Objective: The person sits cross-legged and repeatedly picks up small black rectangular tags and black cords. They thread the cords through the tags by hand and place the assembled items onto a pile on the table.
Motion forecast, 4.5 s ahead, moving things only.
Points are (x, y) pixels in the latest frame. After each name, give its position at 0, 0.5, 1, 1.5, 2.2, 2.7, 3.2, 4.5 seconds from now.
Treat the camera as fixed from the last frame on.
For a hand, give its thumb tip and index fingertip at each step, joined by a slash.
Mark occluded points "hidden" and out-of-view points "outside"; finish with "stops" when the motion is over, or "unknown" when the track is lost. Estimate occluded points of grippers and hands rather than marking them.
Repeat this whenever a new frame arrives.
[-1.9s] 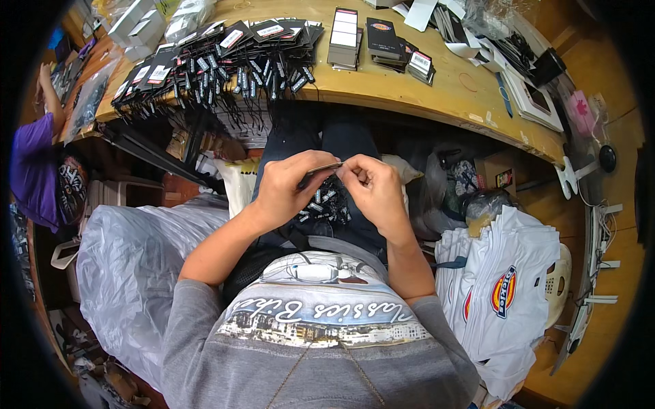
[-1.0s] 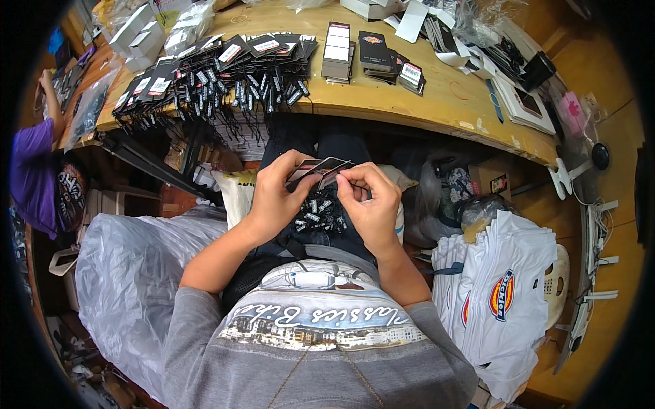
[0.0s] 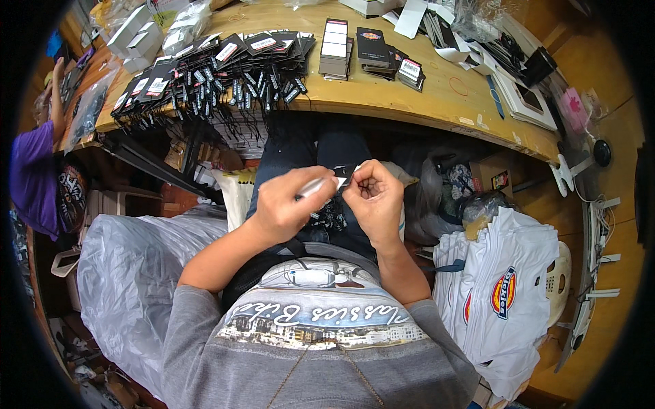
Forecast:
black hang tag set with cord: (330, 181) (329, 176) (340, 176) (320, 183) (312, 176) (327, 202) (322, 204) (371, 153)
left hand: (317, 191)/(332, 181) (316, 174)/(320, 161) (316, 188)/(331, 179) (320, 179)/(321, 171) (283, 157)/(281, 156) (328, 175)/(334, 171) (338, 180)/(333, 162) (359, 122)/(370, 129)
right hand: (343, 180)/(351, 183) (340, 182)/(349, 185) (343, 185)/(350, 188) (333, 185)/(338, 180) (359, 186)/(355, 176) (365, 178)/(363, 168) (363, 179)/(363, 173) (371, 115)/(375, 123)

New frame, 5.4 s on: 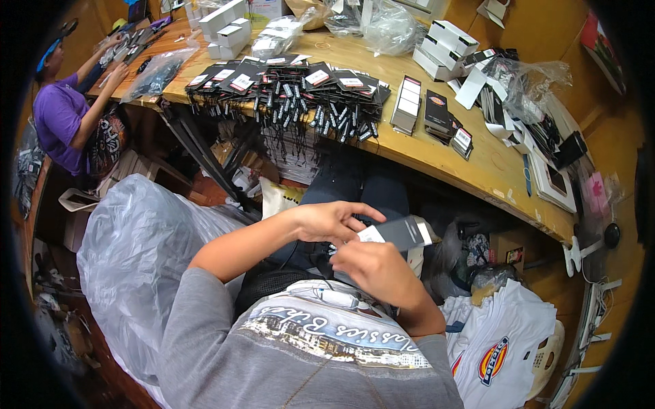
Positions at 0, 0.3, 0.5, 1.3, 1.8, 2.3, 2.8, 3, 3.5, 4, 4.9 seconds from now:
black hang tag set with cord: (397, 234) (236, 83) (161, 62) (207, 63) (214, 73) stops
bunch of black cords: (361, 241) (361, 241) (361, 241) (361, 241) (361, 241) (349, 243) (348, 253) (350, 251) (354, 254) (345, 258) (352, 250)
left hand: (356, 239)/(379, 218) (224, 130)/(216, 89) (154, 87)/(149, 66) (188, 68)/(188, 57) (228, 75)/(226, 67) (337, 213)/(356, 204) (321, 237)/(337, 242) (338, 216)/(346, 215) (341, 237)/(346, 235) (328, 250)/(334, 248) (330, 231)/(335, 227)
right hand: (340, 269)/(340, 261) outside unknown

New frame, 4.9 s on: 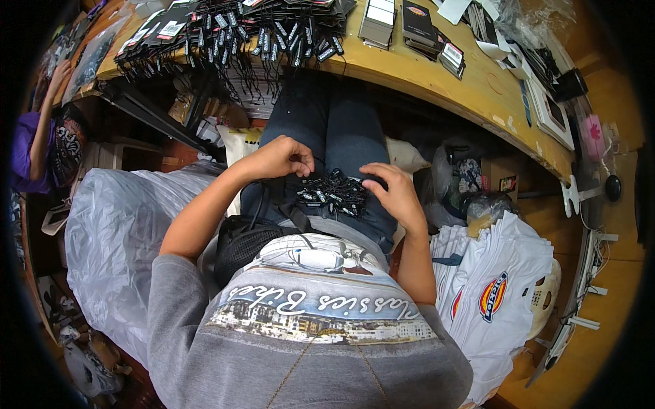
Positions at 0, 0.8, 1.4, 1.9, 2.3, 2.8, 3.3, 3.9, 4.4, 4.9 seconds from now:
black Dickies hang tag: (418, 19) (418, 19) (418, 19) (421, 14) (439, 6) (362, 58) (328, 129) (257, 151) (287, 195) (279, 177)
white-labelled narrow hang tag: (380, 9) (380, 9) (380, 9) (379, 4) (400, 10) (320, 89) (302, 159) (234, 171) hidden hidden
small barcode tag: (452, 53) (452, 53) (452, 53) (452, 53) (452, 53) (449, 53) (344, 123) (263, 145) (288, 194) (278, 170)
black cord with plastic seal: hidden hidden hidden hidden hidden hidden hidden hidden (347, 161) (304, 150)
left hand: (305, 173)/(310, 167) (314, 169)/(317, 156) (382, 8)/outside (375, 11)/outside outside (352, 28)/(366, 27) (331, 107)/(339, 98) (257, 123)/(271, 118) (296, 168)/(325, 166) (276, 140)/(308, 124)
right hand: (367, 184)/(365, 170) (325, 180)/(322, 154) (416, 23)/(419, 1) (416, 18)/outside outside (448, 55)/(459, 46) (353, 116)/(365, 109) (314, 168)/(316, 167) (350, 149)/(350, 151) (311, 172)/(304, 163)

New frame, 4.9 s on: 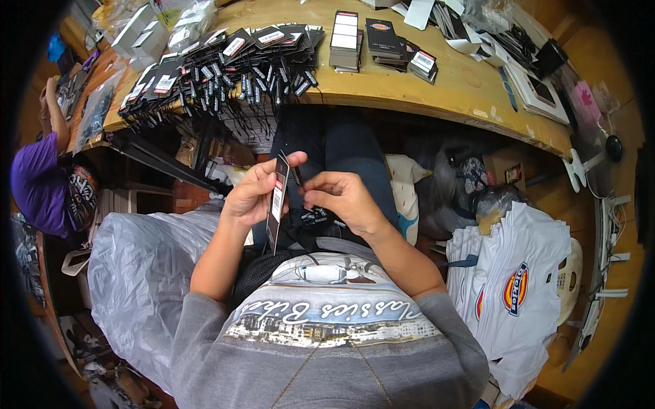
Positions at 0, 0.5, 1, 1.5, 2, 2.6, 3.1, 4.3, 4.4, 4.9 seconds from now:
black Dickies hang tag: (277, 204) (265, 187) (303, 198) (315, 162) (320, 140) (343, 148) (335, 143) (356, 151) (341, 161) (349, 153)
white-labelled narrow hang tag: hidden hidden (286, 217) (311, 196) (317, 128) (320, 136) (322, 144) (326, 137) (326, 137) (340, 150)
small barcode tag: (277, 199) (266, 175) (308, 188) (325, 155) (342, 151) (352, 153) (352, 145) hidden hidden hidden
black cord with plastic seal: (298, 178) (316, 157) (343, 161) (349, 160) hidden hidden hidden hidden hidden hidden
left hand: (271, 173)/(298, 155) (254, 155)/(274, 137) (301, 168)/(316, 157) (313, 138)/(313, 127) (335, 140)/(319, 125) (340, 157)/(342, 149) (330, 155)/(327, 136) (326, 167)/(343, 149) (321, 145)/(333, 128) (333, 156)/(340, 145)
right hand: (307, 197)/(300, 190) (382, 172)/(380, 166) (440, 131)/(433, 135) (361, 157)/(361, 150) (356, 150)/(363, 148) (351, 153)/(357, 152) (356, 152)/(365, 149) (356, 154)/(366, 153) (356, 157)/(366, 155) (351, 159)/(362, 157)

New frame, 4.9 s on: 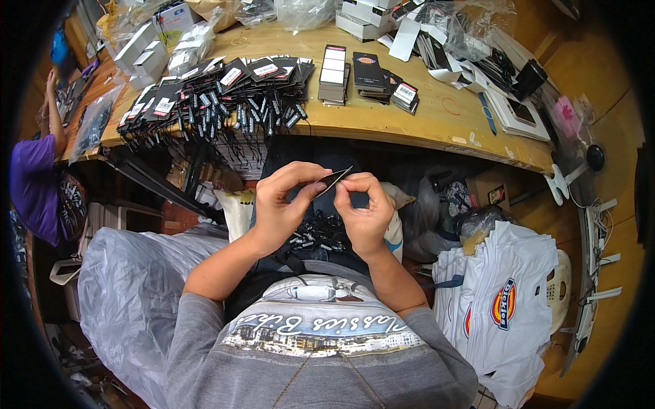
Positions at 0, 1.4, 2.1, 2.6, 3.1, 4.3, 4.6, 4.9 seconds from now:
black Dickies hang tag: (334, 182) (342, 201) (338, 206) (324, 217) (346, 187) (369, 214) (192, 115) (117, 102)
white-labelled narrow hang tag: (325, 179) (284, 196) (334, 209) (320, 216) hidden (388, 210) (202, 71) (119, 81)
small barcode tag: hidden hidden hidden hidden (348, 186) (343, 207) (190, 158) (111, 122)
black cord with plastic seal: hidden (322, 188) (352, 186) (345, 191) (359, 153) hidden hidden hidden
left hand: (320, 185)/(325, 175) (281, 179)/(276, 178) (330, 185)/(336, 174) (334, 190)/(329, 174) (344, 155)/(358, 161) (332, 205)/(345, 209) (182, 161)/(177, 143) (110, 120)/(107, 113)
right hand: (336, 187)/(346, 186) (349, 197)/(349, 190) (357, 188)/(355, 178) (352, 192)/(352, 184) (363, 157)/(368, 155) (324, 241)/(320, 238) (321, 274)/(309, 269) (334, 252)/(330, 244)

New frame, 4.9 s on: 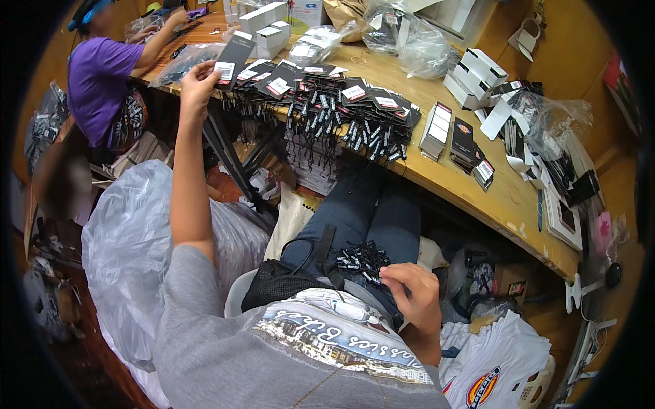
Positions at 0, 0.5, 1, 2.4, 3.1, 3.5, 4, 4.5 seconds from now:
black Dickies hang tag: (233, 58) (257, 74) (257, 74) (257, 74) (257, 74) (257, 74) hidden hidden
small barcode tag: (223, 73) (250, 79) (250, 79) (250, 79) (250, 79) (250, 79) hidden hidden
black Dickies hang tag: (462, 137) (462, 137) (459, 136) (402, 180) (335, 186) (339, 255) (341, 231) (330, 236)
white-labelled narrow hang tag: (439, 124) (439, 124) (438, 123) (387, 200) (327, 203) (312, 252) (335, 235) (364, 213)
small barcode tag: (484, 171) (484, 171) (484, 171) (495, 164) (337, 183) (339, 257) (342, 227) (331, 229)
left hand: (219, 70)/(216, 63) (384, 83)/(384, 67) (431, 130)/(438, 100) (405, 154)/(404, 147) (333, 164)/(335, 156) (349, 247)/(357, 246) (353, 210)/(361, 207) (341, 209)/(350, 201)
right hand: (385, 280)/(387, 272) (480, 155)/(483, 149) (460, 147)/(464, 119) (500, 160)/(508, 159) (353, 240)/(356, 234) (369, 240)/(371, 235) (357, 251)/(353, 240) (379, 252)/(375, 246)

